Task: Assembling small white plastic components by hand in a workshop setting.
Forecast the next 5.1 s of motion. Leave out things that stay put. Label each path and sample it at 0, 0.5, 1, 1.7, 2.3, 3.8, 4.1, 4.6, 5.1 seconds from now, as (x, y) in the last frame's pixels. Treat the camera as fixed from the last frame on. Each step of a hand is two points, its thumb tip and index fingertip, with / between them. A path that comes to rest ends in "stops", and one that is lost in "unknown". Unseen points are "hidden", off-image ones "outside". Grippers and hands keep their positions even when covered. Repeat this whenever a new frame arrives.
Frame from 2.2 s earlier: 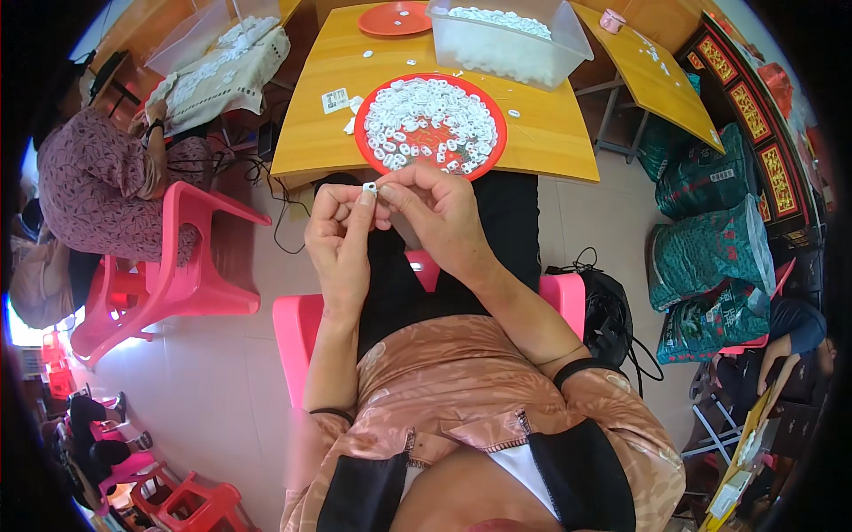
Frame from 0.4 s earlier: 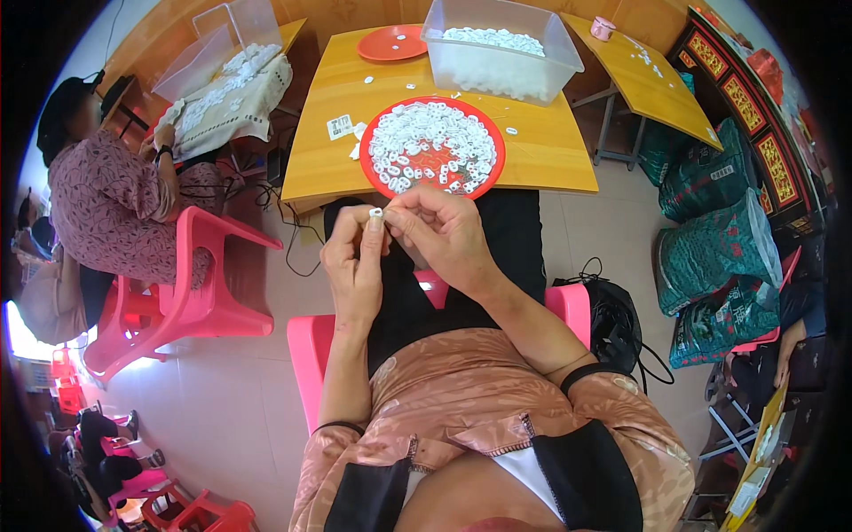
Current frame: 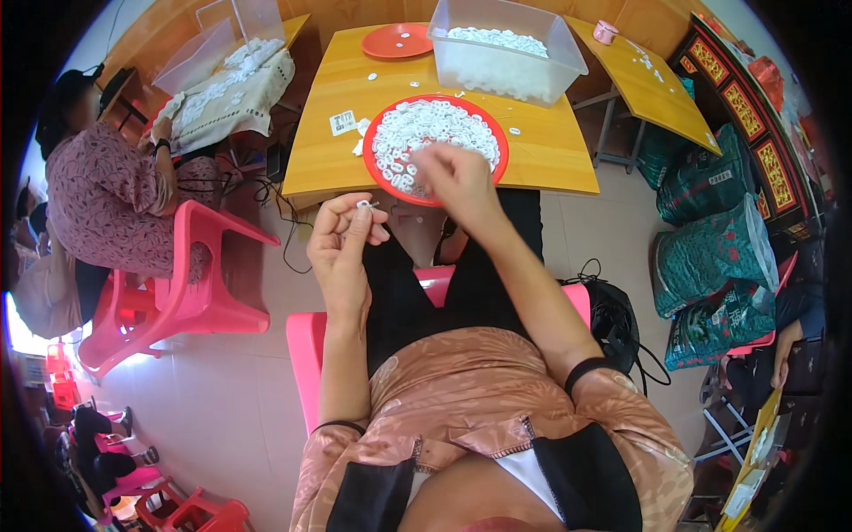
small white plastic piece: (363, 205) (372, 207) (374, 205) (393, 210) (396, 215) (391, 212) (404, 219) (406, 222) (409, 238)
white oval plastic piece: hidden hidden (404, 138) (410, 199) (416, 204) (422, 211) (430, 218) (431, 218) (429, 230)
left hand: (369, 222)/(370, 209) (375, 223)/(379, 213) (378, 219)/(384, 212) (388, 221)/(398, 216) (391, 228)/(400, 221) (385, 227)/(394, 220) (397, 232)/(406, 226) (399, 234)/(408, 228) (404, 253)/(409, 244)
right hand: (424, 170)/(422, 177) (428, 140)/(429, 134) (412, 154)/(408, 143) (421, 210)/(407, 195) (427, 217)/(410, 208) (436, 219)/(419, 211) (436, 220)/(422, 212) (438, 228)/(421, 213) (441, 238)/(424, 224)

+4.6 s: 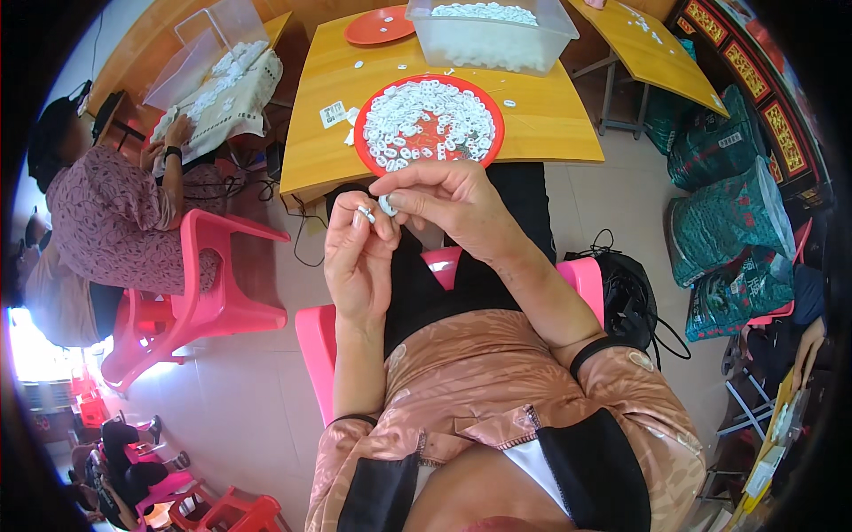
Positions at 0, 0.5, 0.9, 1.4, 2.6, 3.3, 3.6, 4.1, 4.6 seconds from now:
small white plastic piece: (365, 211) (368, 228) (371, 244) (371, 237) (381, 225) (382, 238) (383, 236) (387, 235) (396, 246)
white oval plastic piece: (387, 205) (386, 217) (387, 238) (389, 228) (391, 217) (391, 229) (392, 231) (395, 231) (402, 241)
left hand: (358, 225)/(368, 217) (364, 244)/(370, 234) (371, 258)/(368, 243) (375, 252)/(363, 233) (380, 237)/(378, 224) (388, 252)/(374, 235) (390, 252)/(374, 234) (395, 249)/(376, 229) (415, 264)/(405, 225)
right hand: (395, 214)/(378, 200) (398, 225)/(381, 212) (399, 243)/(381, 230) (401, 234)/(382, 224) (400, 223)/(382, 219) (406, 240)/(389, 226) (407, 243)/(389, 230) (410, 242)/(401, 221) (417, 253)/(426, 225)

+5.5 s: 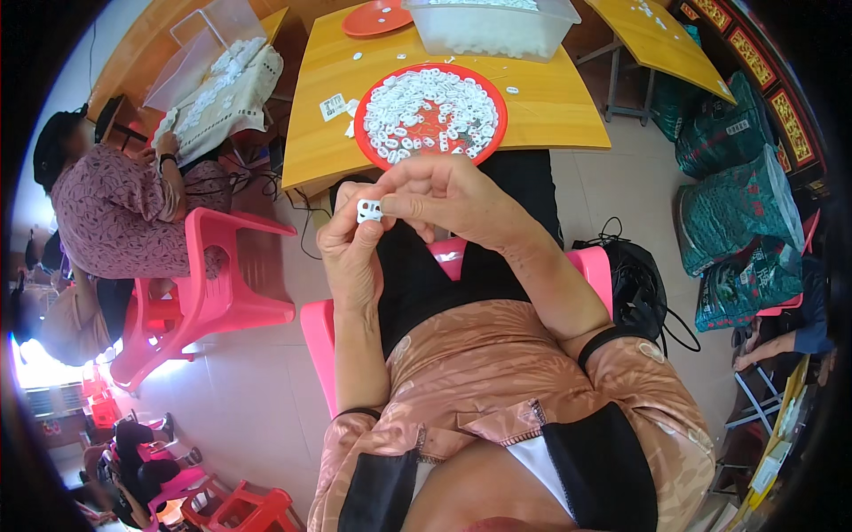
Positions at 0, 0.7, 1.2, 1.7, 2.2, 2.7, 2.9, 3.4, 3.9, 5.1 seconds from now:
small white plastic piece: (367, 217) (381, 217) (338, 335) (353, 295) (354, 259) (363, 252) (354, 229) (342, 229) (296, 250) hidden
white oval plastic piece: (369, 207) (374, 208) (336, 319) (349, 282) (351, 251) (359, 245) (354, 226) (341, 226) (295, 249) hidden
left hand: (385, 232)/(382, 198) (384, 235)/(388, 201) (326, 374)/(355, 290) (322, 327)/(356, 251) (326, 282)/(357, 227) (337, 272)/(369, 230) (337, 246)/(364, 217) (339, 243)/(348, 208) (315, 264)/(321, 236) (347, 220)/(356, 205)
right hand: (387, 219)/(382, 213) (387, 220)/(399, 251) (368, 388)/(355, 332) (370, 325)/(383, 304) (370, 288)/(387, 272) (374, 281)/(376, 256) (369, 257)/(373, 236) (358, 238)/(363, 256) (310, 259)/(323, 290) outside

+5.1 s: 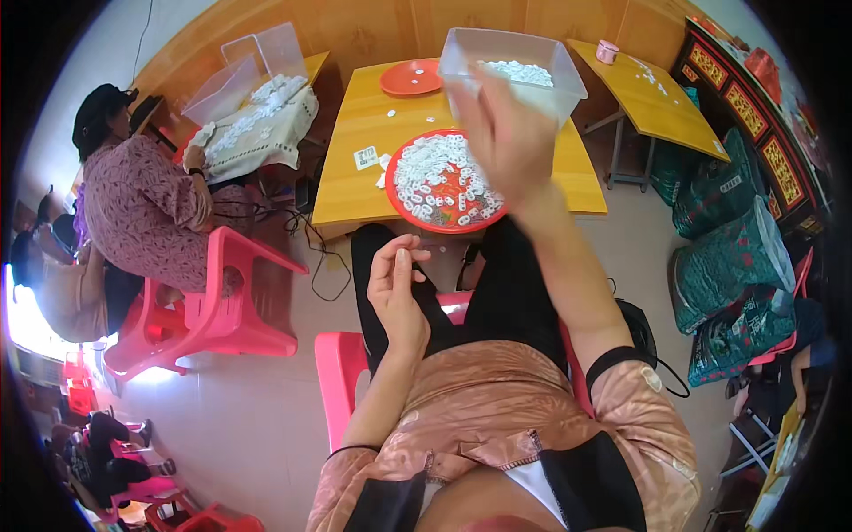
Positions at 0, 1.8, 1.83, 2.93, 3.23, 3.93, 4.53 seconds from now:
left hand: (405, 260)/(411, 249) (444, 304)/(440, 299) (445, 305)/(441, 299) (457, 284)/(460, 284) (437, 314)/(437, 315) (521, 527)/(477, 529) (567, 269)/(545, 269)
right hand: (460, 110)/(460, 87) (478, 290)/(480, 281) (478, 290)/(480, 281) (489, 283)/(490, 280) stops

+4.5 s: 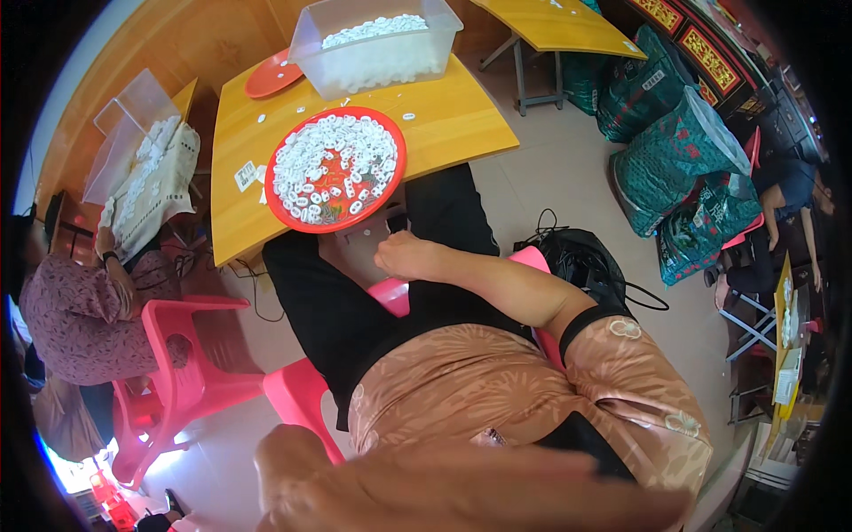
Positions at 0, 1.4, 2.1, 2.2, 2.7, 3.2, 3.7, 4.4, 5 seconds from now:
left hand: (326, 392)/(269, 421) (585, 489)/(618, 475) (294, 258)/(316, 255) (281, 248)/(304, 244) (281, 233)/(295, 231) (284, 237)/(297, 238) (297, 241)/(326, 251) (344, 170)/(334, 173) (321, 178)/(317, 175)

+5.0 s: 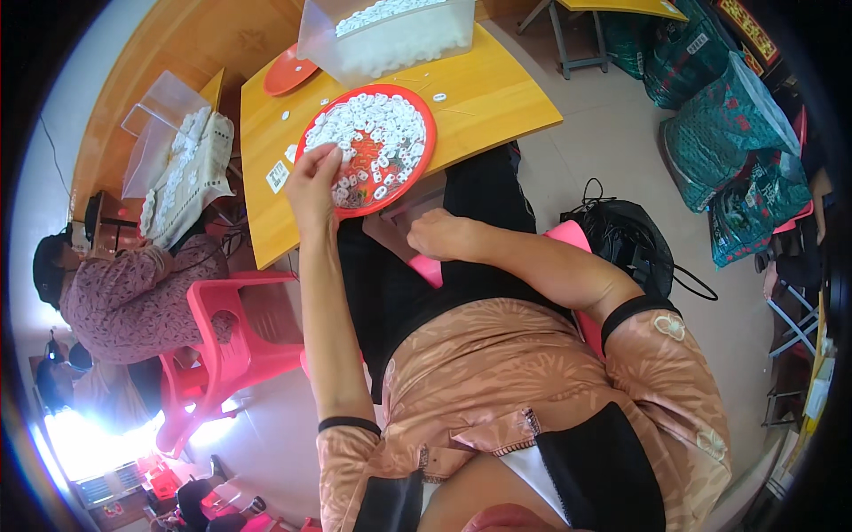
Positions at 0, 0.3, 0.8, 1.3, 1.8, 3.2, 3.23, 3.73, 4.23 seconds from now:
small white plastic piece: (337, 148) (316, 248) (303, 271) (280, 290) (253, 328) (267, 333) (260, 332) (258, 332) (276, 288)
tiny metal spring: hidden hidden hidden hidden (249, 343) (258, 347) (252, 345) (249, 341) (283, 289)
left hand: (340, 165)/(338, 161) (312, 261)/(309, 252) (305, 289)/(302, 276) (285, 311)/(282, 291) (258, 350)/(251, 325) (274, 352)/(261, 334) (273, 351)/(260, 334) (270, 348)/(257, 332) (282, 307)/(278, 290)
right hand: (432, 255)/(431, 251) (382, 219)/(382, 217) (354, 176)/(356, 174) (334, 200)/(336, 189) (267, 349)/(257, 338) (274, 349)/(268, 340) (270, 348)/(266, 341) (262, 343)/(258, 329) (301, 264)/(295, 246)

